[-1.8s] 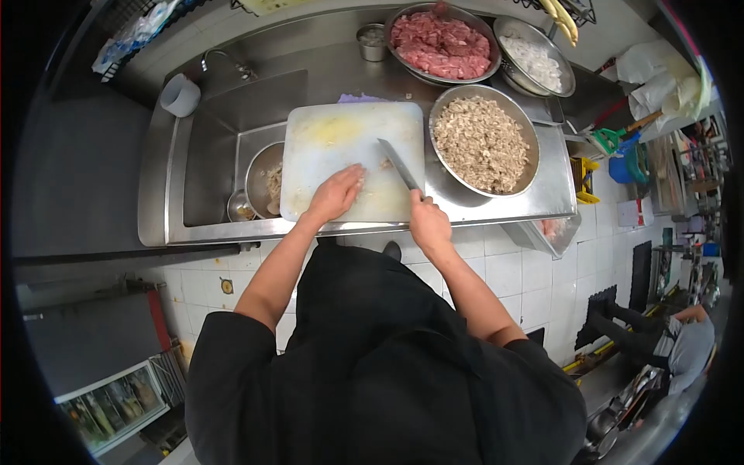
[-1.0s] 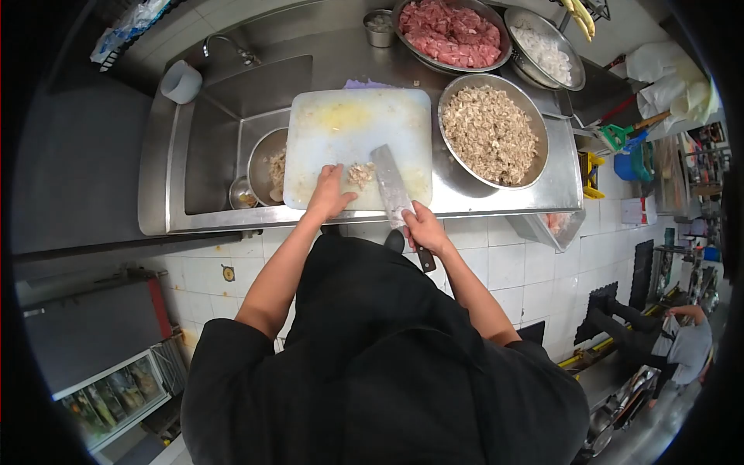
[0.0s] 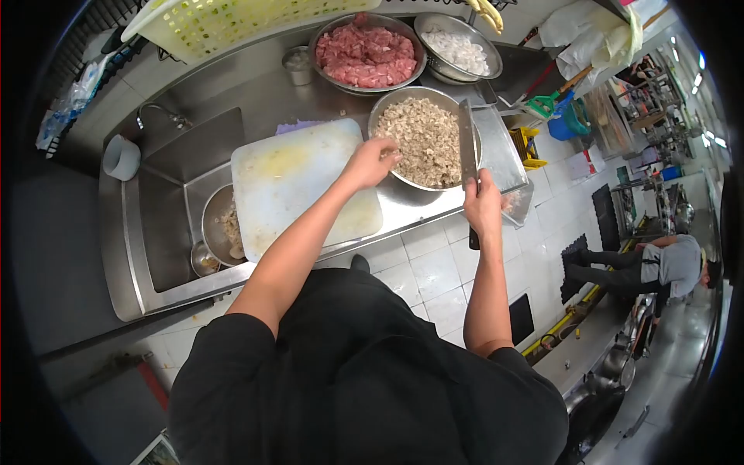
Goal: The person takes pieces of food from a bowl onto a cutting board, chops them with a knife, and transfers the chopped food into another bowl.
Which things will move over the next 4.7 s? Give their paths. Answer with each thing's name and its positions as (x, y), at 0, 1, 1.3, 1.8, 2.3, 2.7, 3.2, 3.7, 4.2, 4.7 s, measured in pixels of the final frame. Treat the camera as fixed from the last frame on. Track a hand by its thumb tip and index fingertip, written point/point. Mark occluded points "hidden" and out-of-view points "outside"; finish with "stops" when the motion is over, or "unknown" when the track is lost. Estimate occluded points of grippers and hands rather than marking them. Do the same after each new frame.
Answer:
large kitchen knife with dark handle: (468, 169) (310, 216) (310, 215) (311, 217) (321, 190) (306, 188) (300, 185) (291, 178) (287, 184) (289, 212)
handful of beige food pieces: hidden (238, 218) (248, 220) (244, 192) (299, 194) (299, 196) (296, 191) (292, 181) (285, 189) (288, 190)
left hand: (398, 162)/(395, 148) (245, 223)/(235, 212) (247, 221)/(244, 212) (245, 203)/(250, 181) (298, 198)/(298, 181) (301, 204)/(304, 193) (298, 208)/(299, 198) (292, 207)/(292, 199) (277, 202)/(278, 196) (273, 209)/(275, 205)
right hand: (472, 180)/(475, 181) (307, 234)/(316, 235) (307, 234)/(317, 233) (313, 226)/(321, 227) (334, 208)/(336, 205) (321, 216)/(322, 209) (313, 212)/(315, 206) (307, 203)/(308, 195) (301, 201)/(303, 193) (304, 229)/(305, 222)

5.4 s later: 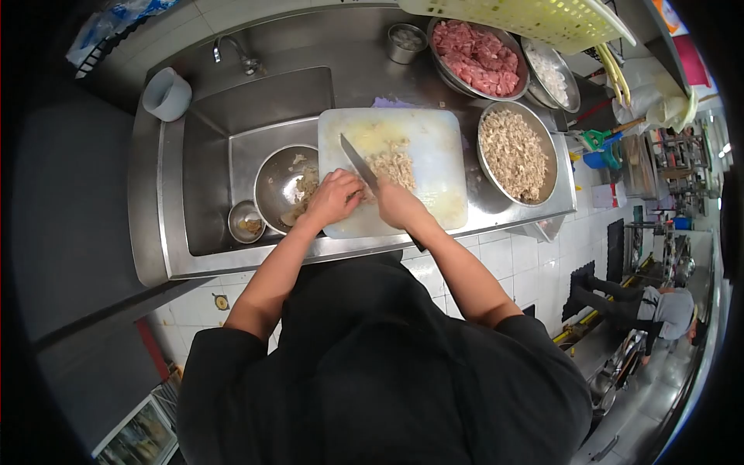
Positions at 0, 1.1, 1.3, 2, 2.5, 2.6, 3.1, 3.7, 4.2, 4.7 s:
large kitchen knife with dark handle: (370, 179) (409, 135) (396, 169) (445, 189) (421, 169) (421, 181) (408, 186) (405, 172) (390, 202) (386, 177)
handful of beige food pieces: (389, 171) (385, 174) (390, 184) (399, 194) (389, 197) (391, 196) (388, 195) (386, 195) (398, 185) (398, 184)
left hand: (357, 195)/(362, 187) (370, 199)/(370, 182) (379, 201)/(377, 188) (413, 181)/(416, 175) (406, 184)/(406, 184) (407, 180)/(407, 179) (398, 181)/(401, 181) (386, 188)/(392, 183) (377, 189)/(385, 182) (372, 188)/(380, 183)
right hand: (386, 196)/(385, 188) (438, 151)/(431, 143) (419, 173)/(409, 168) (453, 207)/(454, 199) (420, 190)/(427, 183) (418, 200)/(424, 194) (401, 201)/(411, 195) (401, 199)/(406, 191) (389, 225)/(395, 215) (385, 202)/(391, 194)

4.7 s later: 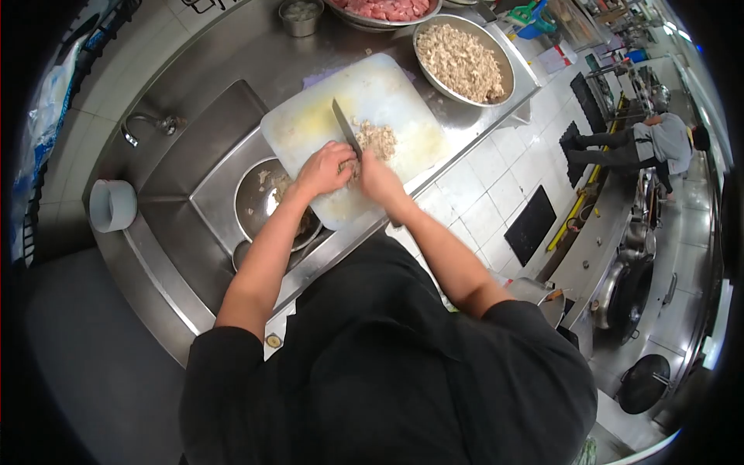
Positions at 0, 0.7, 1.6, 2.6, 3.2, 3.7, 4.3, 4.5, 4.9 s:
large kitchen knife with dark handle: (356, 148) (345, 148) (341, 172) (327, 155) (388, 113) (427, 160) (423, 140) (491, 100) (489, 135)
handful of beige food pieces: (371, 148) (370, 146) (362, 150) (363, 147) (365, 153) (380, 153) (411, 99) (474, 50) hidden
left hand: (349, 165)/(353, 156) (339, 172)/(342, 168) (325, 176)/(329, 168) (320, 178)/(323, 174) (346, 165)/(343, 151) (401, 167)/(369, 121) (420, 93)/(409, 81) (479, 51)/(468, 40) (430, 46)/(419, 43)
right hand: (368, 171)/(369, 160) (358, 170)/(359, 161) (354, 192)/(353, 178) (340, 179)/(339, 167) (411, 137)/(405, 127) (430, 167)/(427, 160) (428, 148)/(419, 137) (493, 107)/(487, 104) (497, 147)/(488, 147)

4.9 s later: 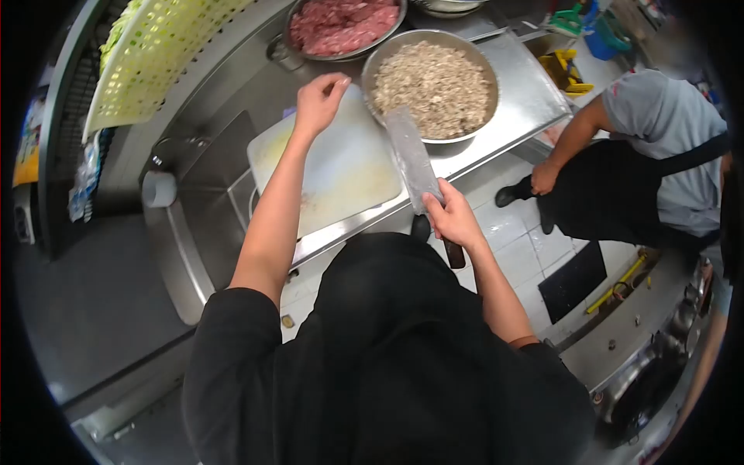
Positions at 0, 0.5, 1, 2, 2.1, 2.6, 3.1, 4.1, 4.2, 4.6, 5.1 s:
large kitchen knife with dark handle: (422, 180) (355, 204) (347, 206) (420, 215) (419, 215) (412, 230) (344, 176) (325, 159) (323, 158) (312, 159) (316, 160)
handful of beige food pieces: hidden hidden hidden hidden hidden hidden hidden hidden hidden (278, 200) (270, 180)
left hand: (346, 82)/(343, 79) (296, 199)/(292, 190) (307, 183)/(302, 175) (465, 67)/(471, 51) (465, 61)/(466, 44) (447, 57)/(447, 50) (328, 114)/(340, 98) (309, 204)/(307, 193) (310, 203)/(309, 195) (280, 205)/(278, 197) (270, 182)/(274, 168)
right hand: (425, 196)/(425, 194) (358, 206)/(363, 207) (352, 209)/(356, 210) (426, 235)/(426, 224) (425, 239)/(424, 223) (419, 255)/(418, 243) (349, 203)/(351, 189) (326, 178)/(335, 173) (324, 178)/(333, 175) (315, 185)/(319, 178) (326, 182)/(329, 174)

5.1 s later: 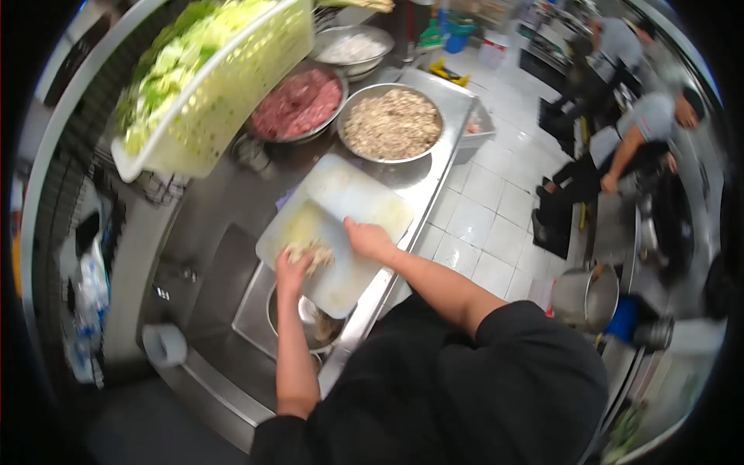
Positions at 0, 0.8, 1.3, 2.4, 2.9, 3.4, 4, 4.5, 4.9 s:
large kitchen knife with dark handle: (337, 221) (359, 210) (356, 225) (336, 226) (343, 240) (332, 247) (331, 223) (343, 210) (361, 224)
handful of beige food pieces: (309, 253) (340, 228) (348, 233) (341, 231) (337, 230) (333, 231) (338, 237) (345, 241) (350, 241)
left hand: (312, 253)/(306, 243) (331, 224)/(321, 213) (341, 234)/(336, 226) (335, 241)/(335, 239) (331, 249)/(330, 245) (324, 257)/(321, 251) (338, 255)/(332, 247) (348, 249)/(330, 233) (350, 233)/(351, 227)
right hand: (357, 234)/(354, 228) (384, 217)/(377, 212) (381, 230)/(375, 226) (355, 230)/(352, 227) (367, 244)/(361, 239) (359, 251)/(351, 246) (358, 215)/(351, 217) (367, 210)/(361, 206) (379, 235)/(376, 229)

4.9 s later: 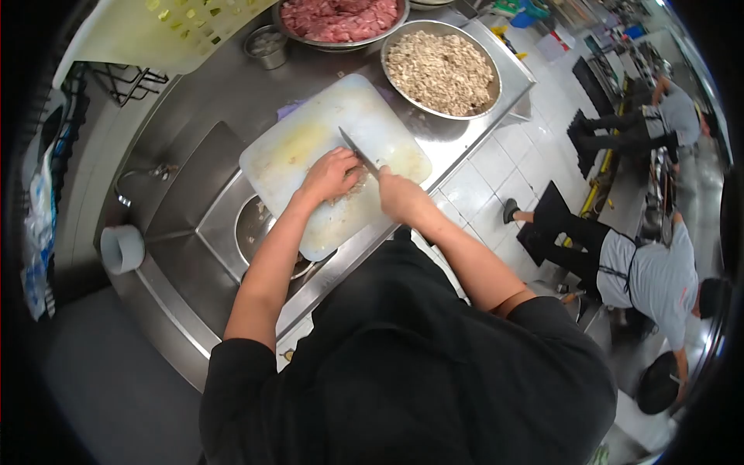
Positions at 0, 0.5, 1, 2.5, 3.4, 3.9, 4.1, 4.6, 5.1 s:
large kitchen knife with dark handle: (372, 169) (353, 147) (357, 181) (338, 183) (325, 187) (315, 171) (315, 186) (305, 184) (305, 191)
handful of beige food pieces: (353, 183) (342, 187) (342, 181) (337, 180) (339, 175) stops
left hand: (356, 174)/(359, 166) (349, 177)/(353, 170) (336, 173)/(339, 167) (321, 183)/(322, 178) (314, 195)/(318, 189) (308, 204)/(312, 194) (307, 201)/(311, 191) (305, 206)/(307, 198) (299, 209)/(302, 205)
right hand: (389, 188)/(387, 179) (369, 169)/(367, 156) (369, 200)/(370, 189) (349, 200)/(353, 187) (337, 210)/(339, 199) (325, 193)/(327, 178) (324, 209)/(327, 197) (326, 206)/(322, 194) (316, 208)/(320, 200)

